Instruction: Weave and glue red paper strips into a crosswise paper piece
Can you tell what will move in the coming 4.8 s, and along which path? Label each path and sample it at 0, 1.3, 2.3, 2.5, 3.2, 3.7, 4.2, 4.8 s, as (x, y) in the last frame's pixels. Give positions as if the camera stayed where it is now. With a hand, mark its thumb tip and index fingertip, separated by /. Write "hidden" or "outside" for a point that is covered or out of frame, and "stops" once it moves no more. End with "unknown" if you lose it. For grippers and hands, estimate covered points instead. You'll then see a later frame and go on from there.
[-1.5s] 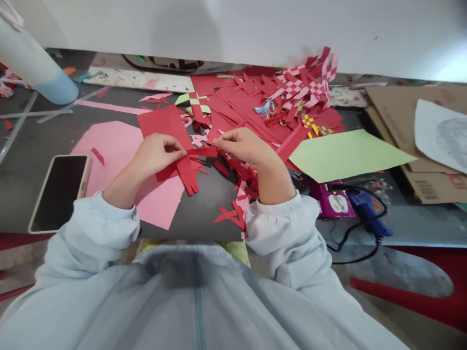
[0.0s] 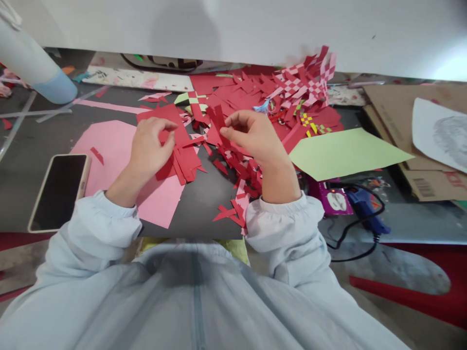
red paper strip: (217, 121) (209, 131) (142, 95) (167, 166) (174, 202) (174, 201) (185, 186) (183, 191)
left hand: (172, 135)/(178, 132) (193, 143)/(191, 150) (145, 102)/(132, 112) (165, 162)/(158, 162) (164, 204)/(158, 203) (162, 204)/(160, 198) (172, 192)/(169, 189) (173, 197)/(167, 197)
right hand: (220, 133)/(222, 132) (205, 123)/(214, 126) (199, 136)/(206, 138) (195, 162)/(197, 161) (187, 187)/(183, 178) (186, 179)/(186, 181) (186, 161)/(190, 167) (184, 167)/(189, 172)

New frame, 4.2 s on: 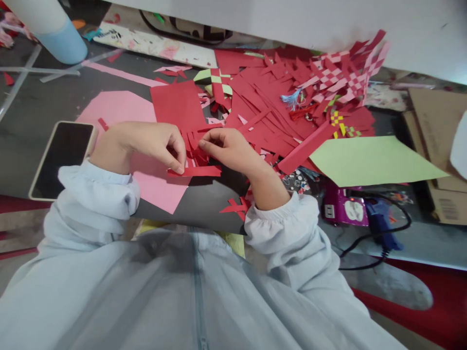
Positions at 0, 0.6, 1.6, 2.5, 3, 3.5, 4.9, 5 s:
red paper strip: (195, 171) (194, 176) (189, 155) (188, 150) (189, 151) (188, 156) (191, 158) (191, 158)
left hand: (180, 176)/(177, 172) (181, 180)/(176, 180) (182, 155)/(180, 157) (181, 148)/(179, 150) (181, 145)/(180, 149) (177, 152)/(170, 154) (186, 159)/(181, 154) (185, 158)/(181, 154)
right hand: (198, 144)/(201, 152) (196, 151)/(200, 157) (199, 141)/(201, 148) (194, 138)/(207, 161) (197, 146)/(209, 155) (200, 153)/(208, 157) (212, 157)/(214, 155) (213, 156)/(214, 155)

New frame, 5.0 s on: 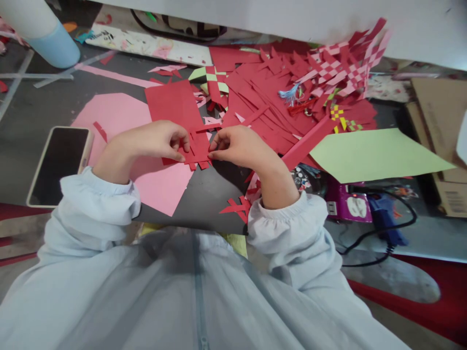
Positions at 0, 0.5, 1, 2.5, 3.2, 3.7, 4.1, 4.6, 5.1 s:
left hand: (183, 160)/(179, 156) (182, 158)/(181, 155) (190, 164)/(183, 158) (199, 157)/(190, 159) (189, 157)/(187, 156) (192, 157)/(186, 161) (191, 156)/(187, 159) (194, 156)/(185, 162) (183, 159)/(196, 160)
right hand: (211, 156)/(212, 155) (210, 152)/(211, 151) (209, 143)/(207, 140) (207, 150)/(209, 154) (200, 145)/(206, 163) (196, 147)/(195, 154) (203, 172)/(202, 157) (207, 153)/(204, 157) (209, 140)/(207, 147)

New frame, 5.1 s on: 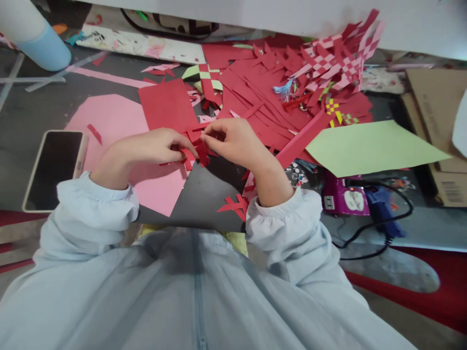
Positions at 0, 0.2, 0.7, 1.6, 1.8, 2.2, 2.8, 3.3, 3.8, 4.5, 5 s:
red paper strip: (187, 157) (187, 156) (187, 157) (188, 156) (189, 155) (194, 153) stops
left hand: (179, 159)/(192, 160) (178, 158)/(197, 154) (180, 161)/(186, 155) (180, 161)/(181, 155) (186, 160)/(183, 154) (194, 157)/(185, 151) (188, 164)/(186, 151) (197, 163)/(185, 152) (195, 163)/(184, 153) (194, 157)/(184, 150) (188, 156)/(186, 150)
right hand: (204, 140)/(202, 146) (202, 138)/(201, 144) (204, 147)/(203, 152) (201, 153)/(199, 157) (203, 147)/(201, 151) (201, 142)/(198, 145) (199, 150)/(200, 153) (200, 144)/(202, 147) (203, 137)/(203, 141) (200, 140)/(200, 142) (198, 139)/(201, 143)

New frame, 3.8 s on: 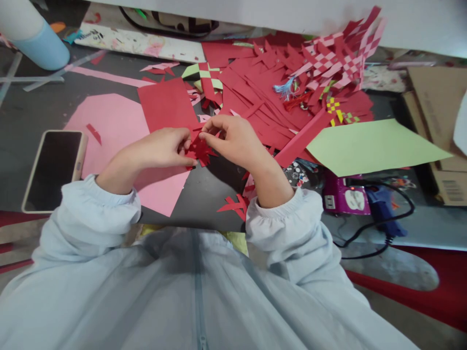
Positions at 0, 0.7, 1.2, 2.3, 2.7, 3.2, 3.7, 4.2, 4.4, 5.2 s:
left hand: (195, 163)/(184, 152) (194, 157)/(184, 150) (188, 156)/(186, 150) (195, 159)/(188, 151) (182, 163)/(183, 152) (191, 155)/(185, 145) (198, 152)/(187, 145) (192, 149)/(186, 148) (182, 154)/(183, 149) (184, 148)/(188, 156)
right hand: (203, 137)/(203, 140) (200, 139)/(200, 142) (198, 138)/(201, 142) (193, 155)/(202, 153) (199, 137)/(207, 139) (197, 135)/(208, 136) (197, 141)/(204, 140) (194, 134)/(198, 144) (198, 125)/(200, 140) (209, 154)/(210, 147)

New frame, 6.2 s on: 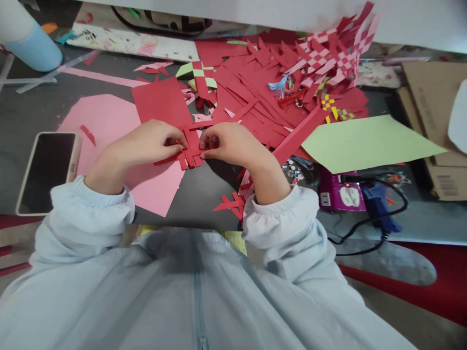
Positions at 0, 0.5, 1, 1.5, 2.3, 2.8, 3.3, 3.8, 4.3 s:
left hand: (179, 149)/(179, 156) (185, 154)/(184, 157) (192, 161)/(180, 156) (193, 161)/(181, 155) (195, 162)/(186, 147) (186, 149)/(185, 147) (174, 166)/(187, 152) (176, 163)/(173, 152) (174, 162)/(165, 156)
right hand: (203, 154)/(201, 151) (202, 154)/(201, 150) (202, 152)/(199, 149) (204, 144)/(200, 149) (200, 135)/(196, 142) (198, 148)/(197, 150) (204, 153)/(198, 153) (207, 149)/(201, 140) (206, 147)/(204, 145)

